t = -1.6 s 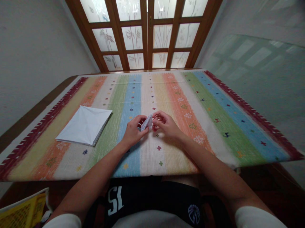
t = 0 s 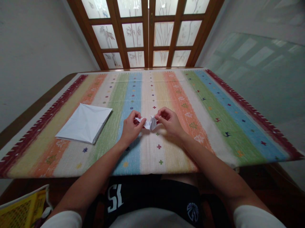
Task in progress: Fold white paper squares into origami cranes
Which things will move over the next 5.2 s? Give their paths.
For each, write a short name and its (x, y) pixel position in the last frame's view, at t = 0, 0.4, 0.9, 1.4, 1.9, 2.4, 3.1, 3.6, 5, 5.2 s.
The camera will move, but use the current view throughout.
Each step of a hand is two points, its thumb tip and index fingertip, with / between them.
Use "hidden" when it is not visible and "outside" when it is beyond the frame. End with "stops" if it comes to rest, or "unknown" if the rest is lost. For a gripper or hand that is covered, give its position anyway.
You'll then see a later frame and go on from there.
white origami crane: (149, 124) (148, 123) (148, 121) (149, 118) (151, 119) stops
left hand: (146, 119)/(140, 120) (147, 121)/(139, 121) (145, 121)/(143, 117) (146, 120)/(146, 115) (146, 122)/(150, 118) (148, 121)/(145, 117) stops
right hand: (154, 117)/(158, 117) (153, 117)/(154, 118) (153, 118)/(158, 116) (155, 116)/(156, 117) (154, 120)/(151, 117) (156, 114)/(159, 110) (158, 117)/(157, 109) (156, 118)/(157, 111) (156, 118)/(158, 113) (158, 116)/(159, 113)

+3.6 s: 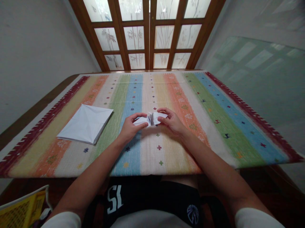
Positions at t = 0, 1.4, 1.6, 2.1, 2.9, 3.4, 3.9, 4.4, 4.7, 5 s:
white origami crane: (151, 119) (152, 122) (153, 121) (153, 119) (153, 117) (153, 115) (195, 97) (207, 107) (204, 106) (204, 106)
white paper square: (87, 123) (87, 123) (87, 123) (87, 123) (87, 123) (87, 123) (87, 123) (86, 123) (99, 117) (143, 118)
left hand: (148, 124)/(147, 117) (149, 123)/(147, 119) (149, 123)/(146, 118) (144, 118)/(142, 114) (144, 117)/(141, 115) (141, 114)/(140, 111) (121, 114)/(121, 113) (109, 120)/(109, 114) (120, 116)/(121, 111) (151, 132)/(155, 128)
right hand: (156, 119)/(157, 112) (157, 119)/(158, 114) (158, 117)/(160, 115) (161, 114)/(160, 111) (162, 117)/(160, 112) (163, 113)/(162, 110) (206, 98)/(203, 97) (221, 103)/(223, 94) (183, 107)/(180, 101) (159, 126)/(153, 124)

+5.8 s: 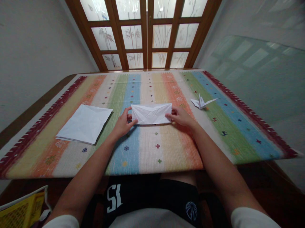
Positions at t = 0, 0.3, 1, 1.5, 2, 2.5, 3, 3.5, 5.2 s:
white paper square: (152, 114) (150, 119) (147, 118) (146, 117) (147, 117) (149, 115) (146, 120) (145, 121) (150, 122)
left hand: (137, 121)/(135, 109) (136, 123)/(136, 111) (148, 133)/(149, 126) (149, 131)/(147, 128) (146, 124)/(148, 125) (151, 131)/(151, 121) (139, 115)/(137, 112) (137, 116)/(127, 99) unknown
right hand: (165, 116)/(164, 114) (163, 121)/(159, 109) (160, 126)/(157, 124) (158, 129)/(155, 129) (156, 120)/(155, 118) (155, 121)/(156, 114) (155, 120)/(155, 110) (156, 126)/(150, 122) (152, 125)/(151, 122)

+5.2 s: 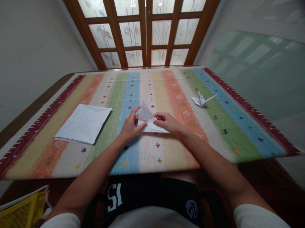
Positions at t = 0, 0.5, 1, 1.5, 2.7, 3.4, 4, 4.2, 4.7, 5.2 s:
white paper square: (149, 122) (152, 123) (153, 129) (156, 127) (157, 127) (160, 132) (158, 128) (157, 128) (154, 131) (150, 126)
right hand: (152, 124)/(151, 121) (153, 116)/(155, 118) (151, 121)/(150, 119) (153, 120)/(151, 119) (160, 122)/(157, 121) (156, 126)/(157, 125) (160, 123)/(158, 122) (158, 123)/(156, 122) (155, 123)/(153, 123) (159, 126)/(151, 117)

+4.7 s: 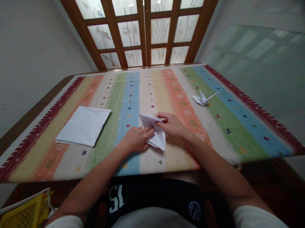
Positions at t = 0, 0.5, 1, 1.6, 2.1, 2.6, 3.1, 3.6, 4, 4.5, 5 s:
white paper square: (155, 132) (150, 126) (149, 119) (151, 122) (149, 119) (151, 125) stops
left hand: (148, 140)/(151, 135) (146, 138)/(152, 133) (151, 130)/(149, 127) (145, 122)/(145, 120) (146, 127)/(148, 125) (150, 136)/(150, 132) (149, 132)/(150, 128) (150, 130)/(150, 130) (148, 129)/(149, 118) (148, 129)/(149, 124) (148, 130)/(148, 125)
right hand: (156, 123)/(153, 124) (159, 126)/(151, 118) (156, 126)/(152, 115) (156, 121)/(154, 112) (157, 129)/(149, 125) (153, 139)/(153, 137) (157, 127)/(154, 125) (155, 123)/(151, 117) (157, 121)/(152, 117) (155, 123)/(153, 125) (156, 123)/(155, 121)

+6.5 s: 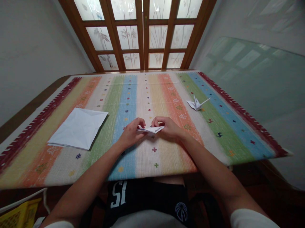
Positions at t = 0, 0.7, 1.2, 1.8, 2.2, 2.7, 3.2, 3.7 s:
white paper square: (152, 130) (145, 128) (145, 126) (145, 126) (144, 127) (144, 129) stops
left hand: (145, 132)/(144, 127) (143, 136)/(142, 133) (142, 131)/(142, 131) (140, 131)/(142, 130) (139, 131)/(142, 119) (140, 131)/(142, 125) (141, 131)/(145, 127) (141, 131)/(144, 128)
right hand: (155, 131)/(158, 129) (151, 135)/(152, 134) (150, 131)/(150, 131) (151, 127)/(147, 121) (151, 127)/(145, 123) (151, 128)/(146, 129) stops

